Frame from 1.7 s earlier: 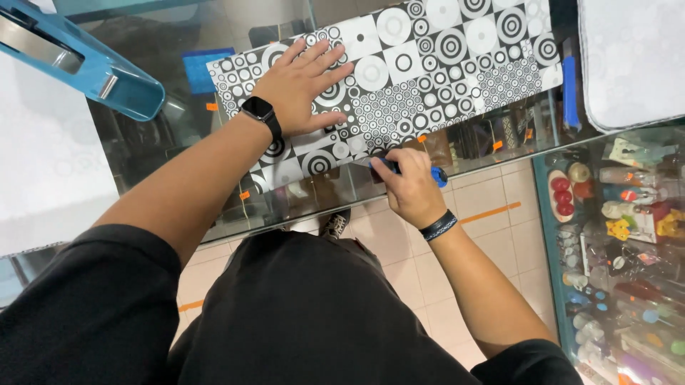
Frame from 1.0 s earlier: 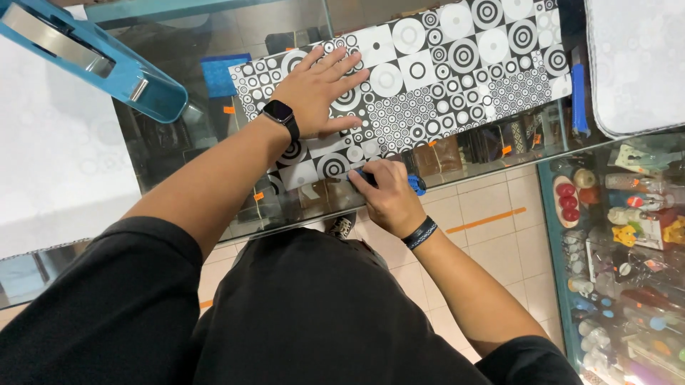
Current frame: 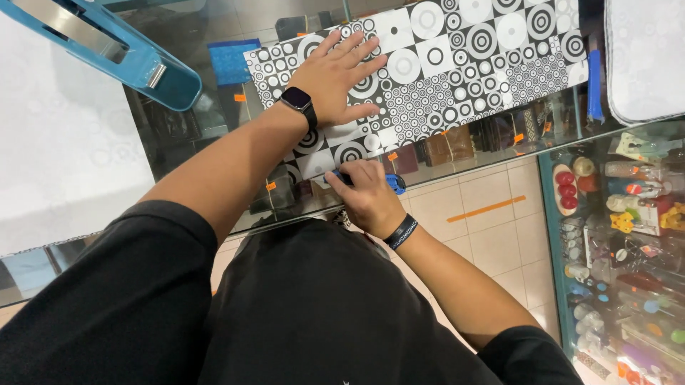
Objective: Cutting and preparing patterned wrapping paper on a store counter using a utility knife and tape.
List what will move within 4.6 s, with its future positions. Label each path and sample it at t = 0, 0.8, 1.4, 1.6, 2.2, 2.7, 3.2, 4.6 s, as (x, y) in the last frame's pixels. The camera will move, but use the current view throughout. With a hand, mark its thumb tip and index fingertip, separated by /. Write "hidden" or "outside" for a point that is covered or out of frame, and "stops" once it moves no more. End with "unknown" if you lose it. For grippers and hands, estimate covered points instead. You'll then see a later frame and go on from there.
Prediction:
black-and-white patterned wrapping paper: (420, 77) (422, 75) (430, 78) (426, 72) (412, 72) (412, 63) (444, 52) outside
blue utility knife with extended blade: (355, 180) (338, 186) (315, 200) (329, 194) (377, 180) (382, 173) (410, 173) outside
left hand: (378, 111)/(386, 58) (394, 109)/(401, 55) (408, 111)/(415, 57) (405, 105)/(413, 52) (294, 150)/(343, 133) (335, 153)/(345, 140) (355, 95)/(356, 104) (431, 61)/(438, 67)
right hand: (354, 185)/(328, 175) (348, 190)/(326, 176) (335, 205)/(308, 190) (351, 200)/(328, 185) (383, 178)/(375, 164) (390, 177)/(389, 163) (412, 175)/(412, 161) (632, 3)/outside

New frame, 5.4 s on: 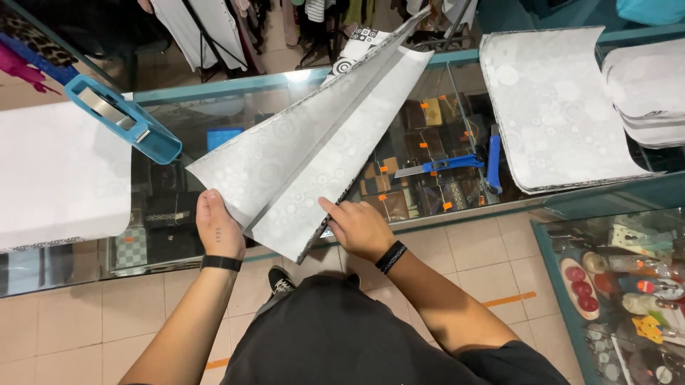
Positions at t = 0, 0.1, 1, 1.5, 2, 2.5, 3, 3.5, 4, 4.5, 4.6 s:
black-and-white patterned wrapping paper: (316, 144) (307, 146) (328, 148) (333, 150) (335, 152) (329, 153) (323, 154) (313, 141) (307, 148) (316, 152) (317, 155)
left hand: (211, 192)/(222, 192) (204, 191)/(215, 188) (250, 266)/(258, 281) (273, 151)/(254, 120) (250, 116)/(245, 124) (252, 117)/(246, 132) (247, 115)/(240, 129) (297, 173)/(290, 152) (342, 273)/(351, 226) (340, 140)/(338, 112) (334, 97)/(331, 70)
right hand: (332, 223)/(321, 199) (339, 222)/(328, 212) (431, 216)/(407, 211) (416, 187)/(427, 166) (424, 193)/(429, 188) (428, 244)/(431, 242) (434, 239)/(427, 246) (419, 315)/(416, 325) (372, 369)/(372, 371) (333, 297)/(325, 297) (325, 283)/(316, 282)

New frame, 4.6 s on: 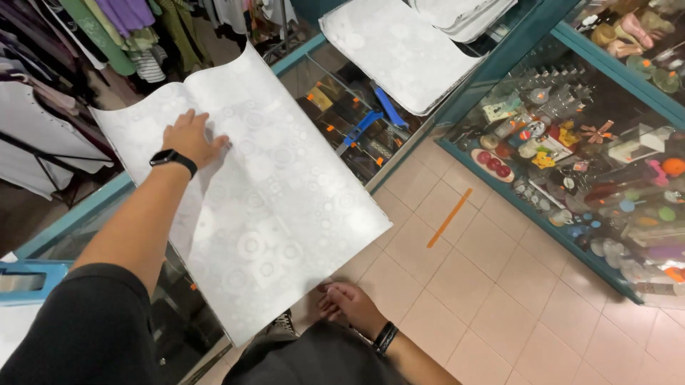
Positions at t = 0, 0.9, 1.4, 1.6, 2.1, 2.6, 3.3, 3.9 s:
black-and-white patterned wrapping paper: (244, 195) (249, 184) (243, 180) (257, 176) (265, 184) (255, 164) (248, 181) (255, 176)
left hand: (226, 137)/(206, 116) (196, 101)/(175, 94) (168, 66)/(146, 81) (172, 95)/(160, 104) (179, 128)/(151, 144) (138, 93)/(120, 119) (137, 104)/(119, 122) (203, 92)/(190, 95)
right hand: (328, 290)/(319, 297) (317, 274)/(328, 290) (329, 265)/(342, 283) (353, 250)/(362, 270) (374, 238)/(378, 256) (368, 239)/(388, 258) (223, 213)/(245, 172) (218, 208)/(250, 172)

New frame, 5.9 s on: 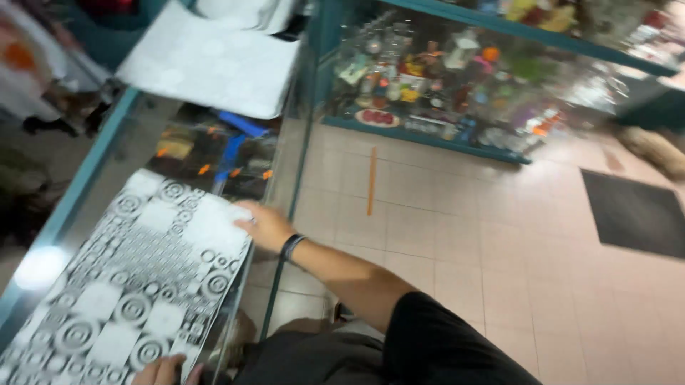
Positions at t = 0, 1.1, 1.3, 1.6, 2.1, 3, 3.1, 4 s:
black-and-white patterned wrapping paper: (134, 294) (156, 291) (158, 289) (160, 299) (156, 294) (157, 314) (156, 312) (172, 300)
right hand: (235, 219)/(235, 203) (269, 215)/(264, 206) (269, 221)/(263, 212) (267, 229)/(256, 218) (271, 254)/(256, 224) (274, 252)/(265, 228) (275, 248)/(265, 227) (288, 228)/(281, 215)

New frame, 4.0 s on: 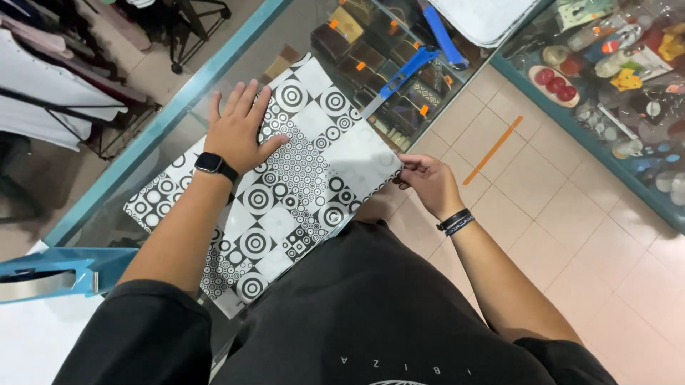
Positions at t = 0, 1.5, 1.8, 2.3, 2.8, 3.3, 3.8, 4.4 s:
left hand: (287, 141)/(267, 88) (327, 232)/(307, 208) (321, 229)/(316, 210) (323, 227)/(318, 207) (326, 224)/(321, 205) (324, 225)/(321, 206) (322, 226)/(317, 211) (317, 228)/(319, 219)
right hand: (401, 175)/(400, 157) (395, 142)/(397, 130) (369, 188)/(369, 169) (339, 241)/(331, 230) (338, 240)/(331, 224) (338, 245)/(333, 227) (335, 244)/(324, 223) (334, 245)/(320, 220)

